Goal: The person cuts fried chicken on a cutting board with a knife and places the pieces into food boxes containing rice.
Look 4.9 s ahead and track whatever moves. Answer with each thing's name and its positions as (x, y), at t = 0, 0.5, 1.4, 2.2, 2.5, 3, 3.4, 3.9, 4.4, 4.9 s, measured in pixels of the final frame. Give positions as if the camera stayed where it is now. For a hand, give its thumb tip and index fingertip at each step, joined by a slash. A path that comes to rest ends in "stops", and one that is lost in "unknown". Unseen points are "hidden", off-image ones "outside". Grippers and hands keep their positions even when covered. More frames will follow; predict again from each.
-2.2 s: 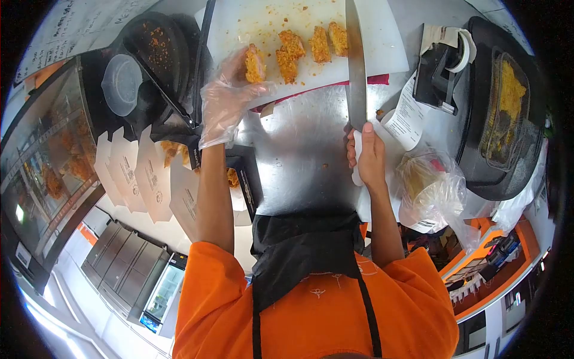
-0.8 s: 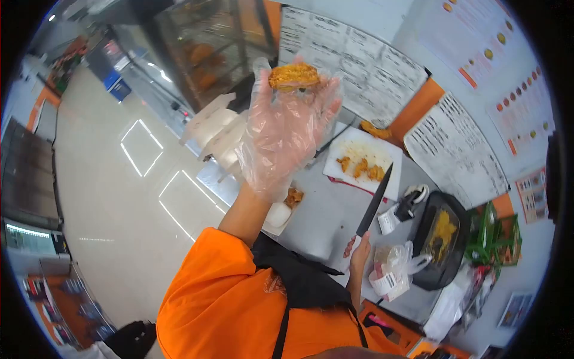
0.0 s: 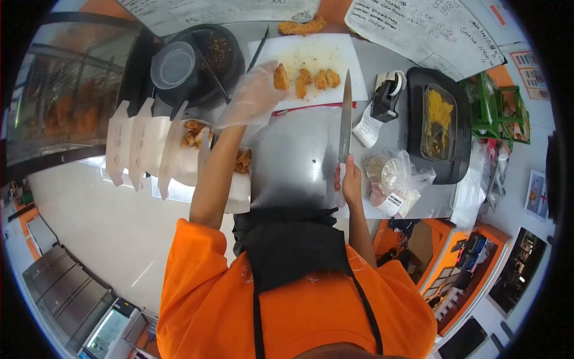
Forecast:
large knife with white handle: (345, 135) (348, 113) (341, 101) (343, 103) (343, 106) (337, 105) (329, 103) (325, 103) (308, 118) (242, 115)
fried chicken slice: (281, 77) (291, 83) hidden hidden hidden hidden hidden hidden hidden hidden
bunch of fried chicken slices: (310, 81) (310, 81) (314, 77) (318, 79) (317, 77) (316, 77) (318, 76) (320, 76) (308, 61) (133, 135)
fried chicken end piece: (333, 78) (333, 78) (333, 78) (333, 78) (333, 78) (329, 77) (327, 64) (315, 48) stops
left hand: (287, 88)/(274, 64) (296, 97)/(287, 67) (310, 87)/(305, 63) (319, 85)/(317, 68) (327, 85)/(323, 61) (313, 85)/(310, 57) (321, 87)/(321, 63) (325, 83)/(323, 63) (312, 65)/(303, 51) (118, 134)/(133, 127)
right hand: (352, 155)/(337, 169) (354, 138)/(341, 152) (351, 113)/(336, 130) (353, 116)/(337, 132) (352, 118)/(335, 133) (348, 115)/(334, 133) (339, 112)/(322, 128) (334, 113)/(316, 128) (317, 114)/(302, 132) (263, 130)/(255, 156)

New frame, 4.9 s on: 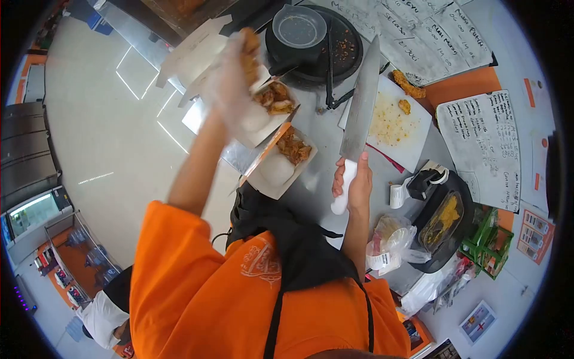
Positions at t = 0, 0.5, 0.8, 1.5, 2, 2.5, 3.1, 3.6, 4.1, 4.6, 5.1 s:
large knife with white handle: (357, 126) (380, 152) (390, 169) (408, 184) (402, 183) (380, 168) (383, 166) (393, 167) (409, 150) (396, 136) (395, 123)
bunch of fried chicken slices: (248, 56) (251, 62) (252, 65) (254, 70) stops
long fried chicken cutlet: (408, 85) (408, 85) (408, 85) (408, 85) (408, 85) (408, 85) (408, 85) (411, 88) (414, 98) (401, 121) (396, 120)
left hand: (242, 40)/(255, 48) (271, 50)/(272, 62) (274, 51)/(277, 60) (410, 116)/(408, 108) (371, 68)/(377, 63) (256, 70)/(259, 68) (259, 64)/(260, 52) (404, 84)/(398, 79) (406, 96)/(401, 101) (394, 111)/(385, 100) (386, 116)/(382, 105)
right hand: (367, 152)/(338, 164) (384, 172)/(359, 176) (392, 184)/(370, 186) (410, 197)/(392, 198) (405, 196)/(385, 197) (383, 184)/(360, 188) (382, 186)/(360, 188) (390, 188)/(371, 192) (408, 168)/(390, 172) (395, 155)/(380, 167) (394, 136)/(380, 148)

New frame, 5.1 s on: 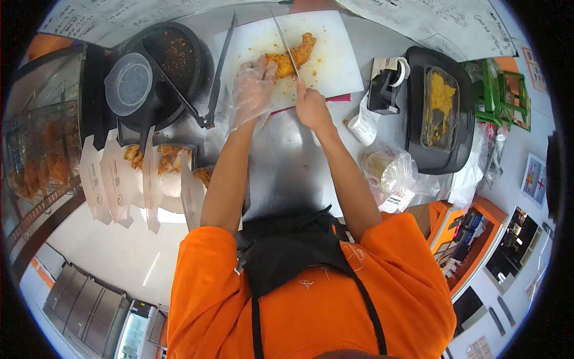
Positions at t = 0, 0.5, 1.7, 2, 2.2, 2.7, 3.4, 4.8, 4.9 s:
large knife with white handle: (292, 63) (300, 75) (291, 90) (277, 65) (281, 68) (273, 80) (319, 72) (346, 74) (346, 69)
long fried chicken cutlet: (289, 60) (286, 68) (282, 69) (283, 66) (283, 66) (286, 65) (303, 49) (310, 41) (312, 38)
left hand: (273, 70)/(262, 59) (268, 72)/(261, 63) (267, 80)/(254, 68) (266, 79)/(255, 70) (260, 78)/(255, 72) (261, 85)/(256, 82) (297, 53)/(288, 53) (308, 38)/(301, 39) (311, 40)/(305, 39)
right hand: (301, 80)/(301, 100) (309, 88)/(305, 112) (307, 113)/(309, 132) (285, 75)/(291, 96) (294, 87)/(295, 107) (278, 95)/(284, 111) (332, 89)/(334, 109) (354, 96)/(347, 122) (356, 91)/(347, 114)

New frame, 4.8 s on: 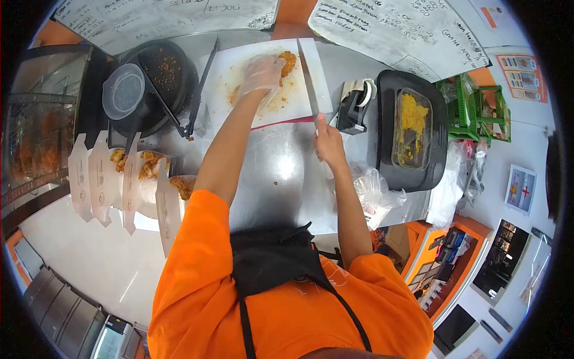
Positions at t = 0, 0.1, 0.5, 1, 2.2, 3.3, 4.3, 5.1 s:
large knife with white handle: (313, 94) (314, 90) (298, 91) (297, 93) (328, 99) (313, 95) (311, 103) (299, 130)
long fried chicken cutlet: (284, 66) (286, 63) (289, 80) (289, 80) (254, 90) (279, 82) (277, 81) (57, 186)
left hand: (281, 63)/(276, 64) (284, 65)/(280, 64) (282, 79)/(284, 77) (281, 74)/(280, 76) (299, 80)/(298, 64) (275, 93)/(270, 72) (274, 89)/(263, 78) (54, 199)/(53, 176)
right hand: (319, 114)/(314, 140) (322, 109)/(315, 133) (306, 112)/(306, 135) (304, 111)/(305, 134) (334, 120)/(320, 141) (317, 112)/(310, 135) (319, 124)/(310, 143) (306, 139)/(297, 156)

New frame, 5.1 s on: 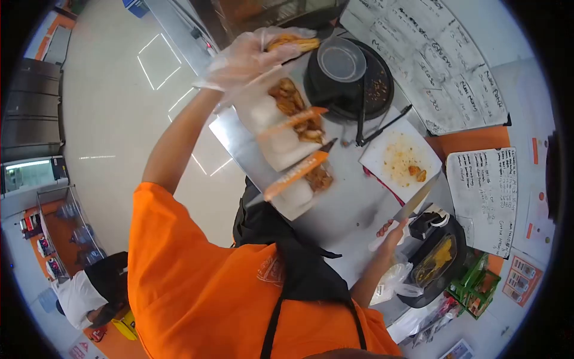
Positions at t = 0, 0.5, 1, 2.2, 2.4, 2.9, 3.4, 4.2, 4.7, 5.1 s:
large knife with white handle: (408, 209) (375, 213) (371, 208) (406, 231) (404, 238) (408, 223) (380, 214) (402, 186) stops
long fried chicken cutlet: (292, 42) (268, 65) (273, 67) (266, 64) (264, 64) hidden hidden hidden hidden hidden
fried chicken end piece: (417, 172) (417, 172) (417, 172) (420, 171) (421, 170) (293, 38) hidden hidden hidden hidden
left hand: (298, 48)/(303, 33) (270, 70)/(277, 59) (269, 71)/(275, 60) (423, 182)/(422, 174) (421, 175)/(424, 168) (306, 44)/(303, 30) (284, 76)/(289, 65) (405, 180)/(395, 139) (390, 185)/(382, 169) (378, 180)/(374, 170)
right hand: (408, 218)/(391, 221) (381, 219)/(359, 220) (370, 220)/(348, 218) (399, 243)/(382, 243) (397, 251)/(380, 251) (402, 236)/(384, 236) (376, 227)/(355, 225) (379, 210)/(391, 208) (371, 242)/(369, 242) (380, 212)/(385, 202)

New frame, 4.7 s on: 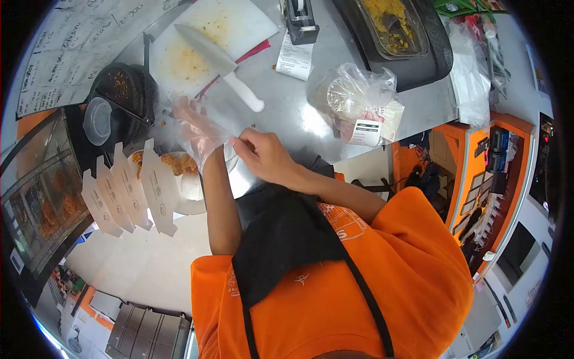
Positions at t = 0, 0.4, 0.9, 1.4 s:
left hand: (181, 102)/(176, 99) (183, 109)/(181, 105) (221, 138)/(216, 123) (194, 133)/(182, 123)
right hand: (235, 151)/(241, 149) (202, 128)/(212, 101) (206, 99)/(204, 63) (201, 120)/(204, 116)

